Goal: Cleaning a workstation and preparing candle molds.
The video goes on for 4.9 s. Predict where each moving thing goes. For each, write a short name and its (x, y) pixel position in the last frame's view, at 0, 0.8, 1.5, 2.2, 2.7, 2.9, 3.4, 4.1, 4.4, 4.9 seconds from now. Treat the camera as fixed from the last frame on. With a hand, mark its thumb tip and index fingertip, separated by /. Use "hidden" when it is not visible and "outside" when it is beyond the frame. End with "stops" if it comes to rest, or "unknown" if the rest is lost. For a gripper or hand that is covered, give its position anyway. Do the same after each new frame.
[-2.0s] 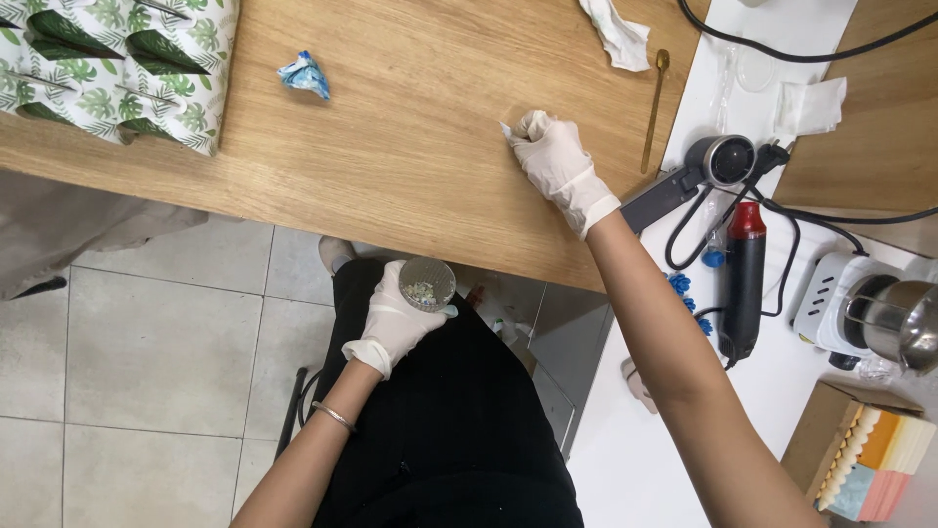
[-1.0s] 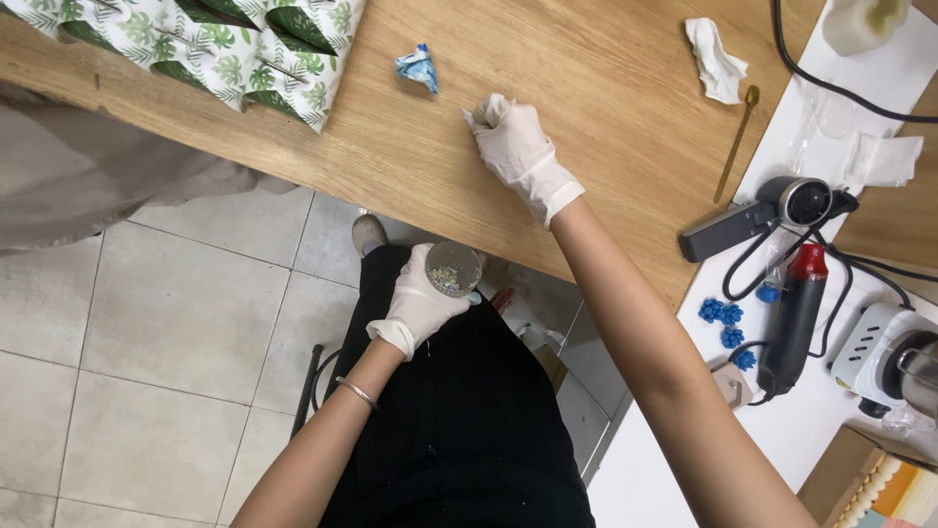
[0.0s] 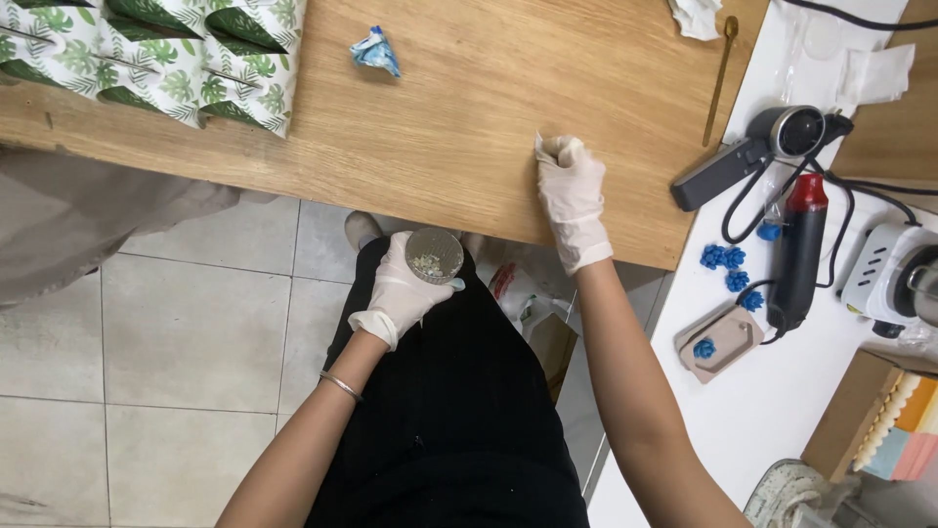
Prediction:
ribbed glass cup: (434, 255) (436, 255) (442, 259) (432, 253) (430, 252) (415, 245) (416, 244) (466, 261) stops
small white paper scrap: (539, 144) (504, 161) (505, 163) (439, 266) (463, 242) (446, 179) (420, 250) (614, 128) (568, 122) (547, 125)
left hand: (463, 282)/(422, 240) (465, 282)/(424, 236) (468, 286)/(431, 243) (467, 276)/(419, 239) (459, 277)/(413, 240) (448, 270)/(400, 234) (448, 268)/(401, 228) (494, 288)/(449, 245) (494, 287)/(448, 243) (491, 281)/(441, 238)
right hand: (539, 142)/(548, 153) (506, 164)/(509, 166) (506, 158)/(523, 174) (462, 276)/(470, 282) (469, 257)/(465, 278) (448, 177)/(457, 178) (433, 254)/(427, 244) (614, 127)/(618, 127) (574, 122)/(583, 133) (530, 139)/(540, 144)

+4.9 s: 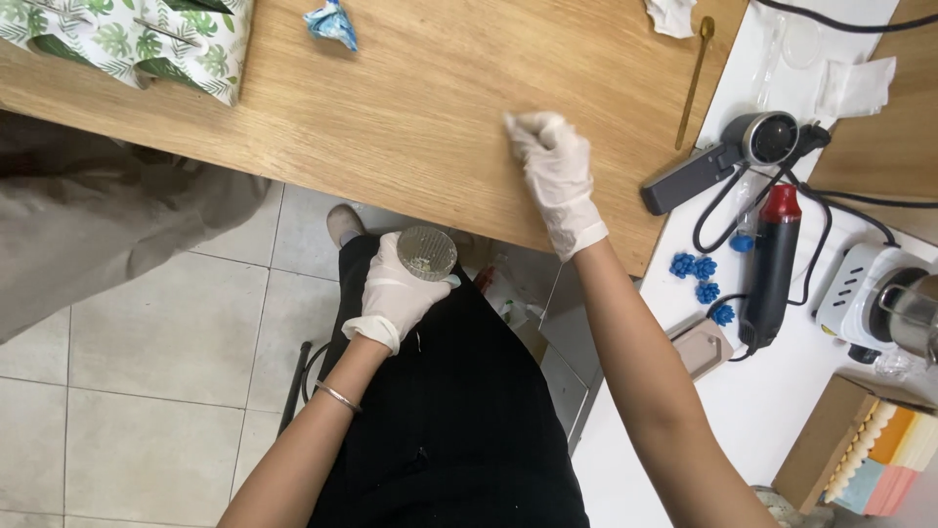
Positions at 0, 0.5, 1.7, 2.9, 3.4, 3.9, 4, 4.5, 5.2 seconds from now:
ribbed glass cup: (427, 254) (424, 250) (405, 245) (422, 253) (425, 251) (447, 259) (456, 262) (515, 275) (587, 321)
small white paper scrap: (510, 123) (466, 130) (461, 93) (490, 207) (448, 172) (501, 217) (484, 248) (526, 308) (612, 348)
left hand: (456, 279)/(406, 236) (449, 274)/(403, 235) (422, 275)/(377, 227) (437, 284)/(399, 235) (454, 281)/(408, 244) (473, 290)/(430, 249) (478, 295)/(435, 244) (531, 301)/(498, 255) (608, 350)/(589, 290)
right hand: (494, 137)/(504, 142) (472, 122)/(485, 140) (461, 90)/(481, 112) (508, 215)/(493, 207) (444, 171)/(461, 194) (502, 219)/(511, 236) (490, 247)/(496, 249) (531, 321)/(532, 317) (630, 357)/(626, 352)

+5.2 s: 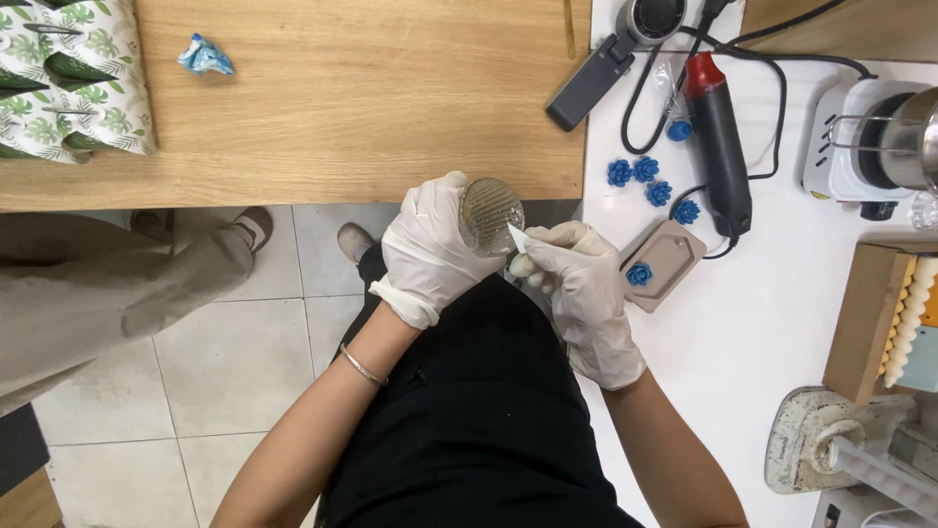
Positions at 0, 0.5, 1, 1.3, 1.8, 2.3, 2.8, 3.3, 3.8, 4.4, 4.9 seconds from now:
ribbed glass cup: (490, 216) (468, 171) (438, 107) (438, 107) (438, 107) (438, 107) (438, 118) (448, 121) (441, 143) (440, 129) (440, 129)
small white paper scrap: (517, 236) (542, 226) (486, 149) (471, 138) (476, 142) (472, 168) (470, 186) (459, 196) (546, 222) (545, 181) (558, 186)
left hand: (513, 239)/(462, 177) (513, 199)/(451, 135) (426, 138)/(346, 36) (426, 116)/(444, 115) (438, 109)/(450, 118) (454, 94)/(448, 124) (430, 127)/(423, 62) (424, 158)/(442, 9) (413, 134)/(460, 55) (435, 160)/outside (261, 184)/(212, 140)
right hand: (536, 240)/(534, 237) (565, 242)/(555, 219) (483, 139)/(477, 130) (459, 121)/(465, 113) (452, 121)/(463, 119) (457, 140)/(468, 132) (466, 156)/(474, 155) (460, 178)/(466, 171) (545, 218)/(552, 212) (542, 160)/(572, 155) outside

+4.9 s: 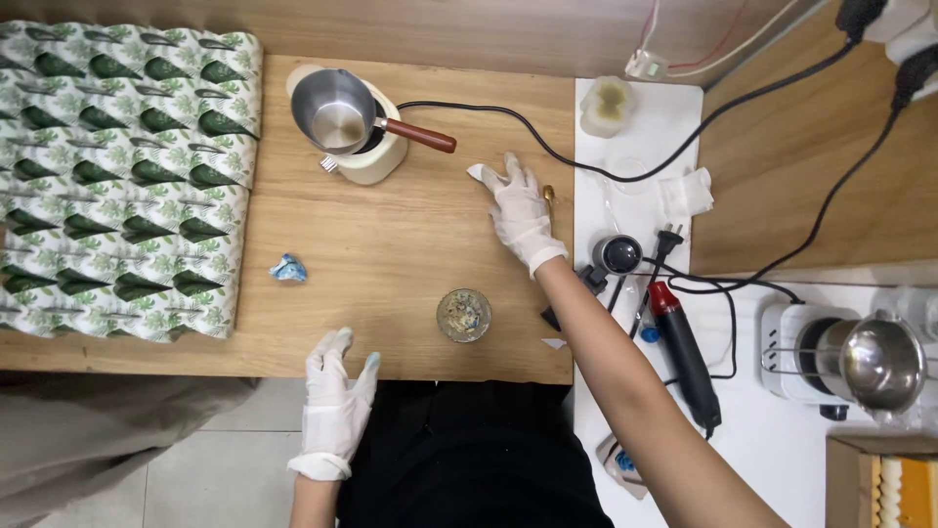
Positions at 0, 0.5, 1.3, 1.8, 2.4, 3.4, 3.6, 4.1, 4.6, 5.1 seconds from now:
ribbed glass cup: (465, 315) (465, 315) (465, 315) (465, 315) (465, 315) (465, 315) (465, 315) (499, 322) (505, 320) (513, 317)
crumpled blue-stained tissue: (289, 268) (289, 268) (556, 391) (482, 258) (465, 243) stops
white tissue: (485, 176) (554, 256) (560, 269) stops
rectangular taupe mold with blue flower: (623, 465) (623, 465) (623, 465) (623, 465) (719, 524) outside stops
taupe mold with oval cavity: hidden hidden hidden hidden (688, 461) outside (673, 494) (548, 332) (518, 334) (515, 320)
left hand: (373, 361)/(344, 331) (335, 279)/(295, 240) (558, 396)/(574, 391) (491, 270)/(499, 234) (639, 457)/(622, 417) outside (673, 485)/(658, 465) (515, 372)/(505, 259) (530, 343)/(526, 272) (532, 337)/(527, 262)
right hand: (495, 210)/(485, 171) (550, 275)/(552, 243) (571, 453)/(587, 430) outside outside/(706, 527) outside (744, 505)/(717, 472) (545, 365)/(549, 344) (534, 361)/(523, 331) (531, 352)/(526, 327)

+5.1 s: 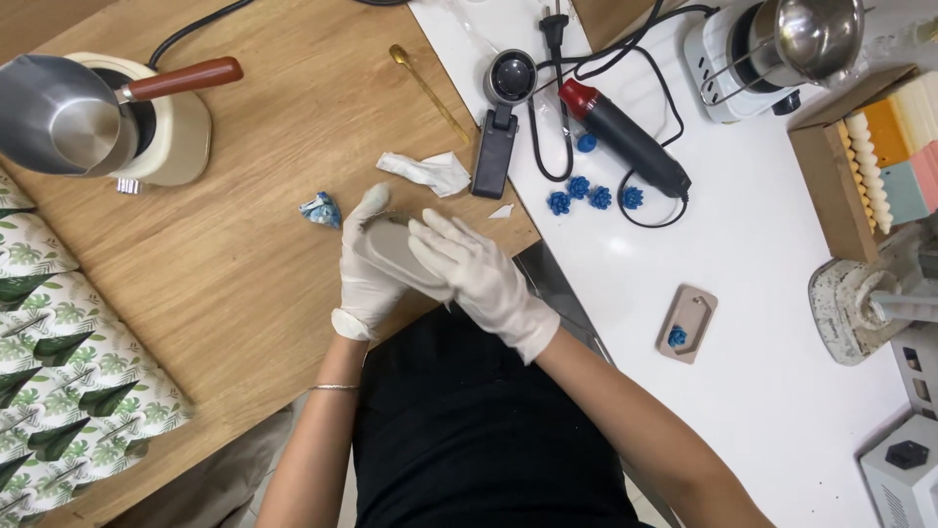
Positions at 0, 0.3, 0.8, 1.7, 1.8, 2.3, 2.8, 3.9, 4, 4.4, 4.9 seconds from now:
ribbed glass cup: (404, 254) (405, 250) (405, 250) (405, 250) (405, 250) (405, 250) (405, 250) (405, 250) (405, 250) (416, 244) outside
white tissue: (427, 170) (427, 170) (446, 179) (517, 300) (523, 297) (602, 316) (633, 326) (611, 300) (618, 304) (589, 302) (606, 335)
long gold spoon: (428, 92) (428, 92) (428, 92) (428, 92) (428, 92) (428, 92) (416, 105) (424, 286) (425, 312) (417, 265) hidden
taupe mold with oval cavity: (403, 255) (560, 228) (633, 276) stops
left hand: (432, 257)/(379, 192) (416, 269)/(345, 186) (432, 204)/(454, 157) (500, 306)/(512, 300) (496, 305)/(517, 292) (445, 118)/(429, 115) (407, 101)/(397, 87) (465, 351)/(444, 225) (459, 364)/(433, 219) (451, 271)/(393, 185) (583, 5)/outside
right hand: (436, 273)/(412, 255) (579, 237)/(592, 220) (650, 292)/(653, 296) (534, 295)/(518, 260) (554, 293)/(531, 260) (614, 322)/(626, 296) (656, 328)/(672, 320) (639, 307)/(642, 293) (648, 314)/(652, 300) (619, 306)/(623, 291) (630, 338)/(633, 327)

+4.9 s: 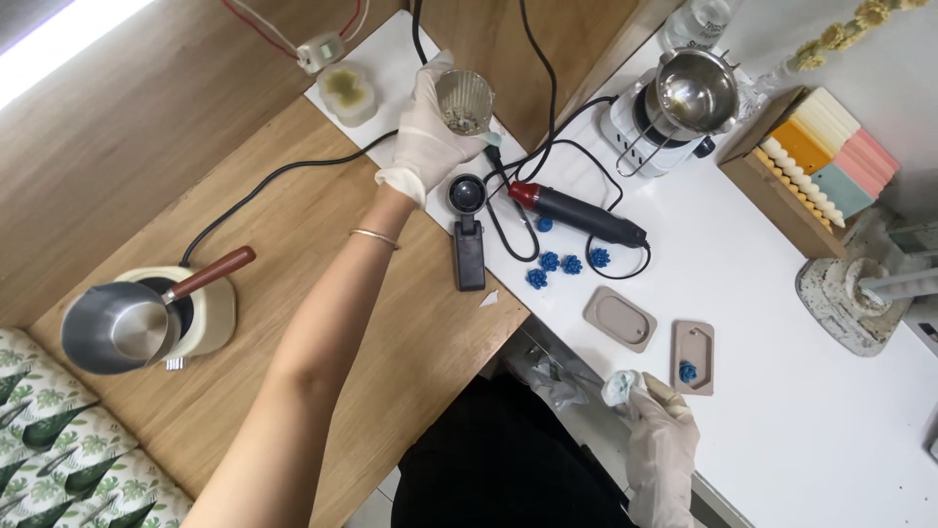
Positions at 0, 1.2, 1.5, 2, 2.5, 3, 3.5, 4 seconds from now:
ribbed glass cup: (463, 104) (472, 148) stops
crumpled blue-stained tissue: (343, 352) (343, 352) (343, 352) (343, 352) (343, 352) (343, 352) (373, 348) (474, 335)
white tissue: (621, 387) (575, 343) (512, 359) (509, 375) (534, 386) (560, 331) (583, 300) (581, 309)
cream electric heater: (193, 314) (193, 314) (193, 335) (245, 290) (306, 231) (329, 219) stops
steel pot with wooden handle: (119, 327) (119, 327) (120, 356) (174, 310) (253, 224) (288, 206) stops
left hand: (497, 137)/(452, 60) (180, 399)/(125, 427) (167, 385)/(49, 389) (247, 327)/(150, 313) (311, 259)/(225, 246) (313, 276)/(262, 248) (382, 352)/(375, 338) (478, 340)/(475, 319)
right hand: (636, 388)/(638, 376) (589, 353)/(581, 332) (527, 360)/(523, 340) (527, 375)/(521, 359) (553, 387)/(551, 371) (565, 338)/(572, 318) (588, 302)/(596, 290) (580, 318)/(588, 297)

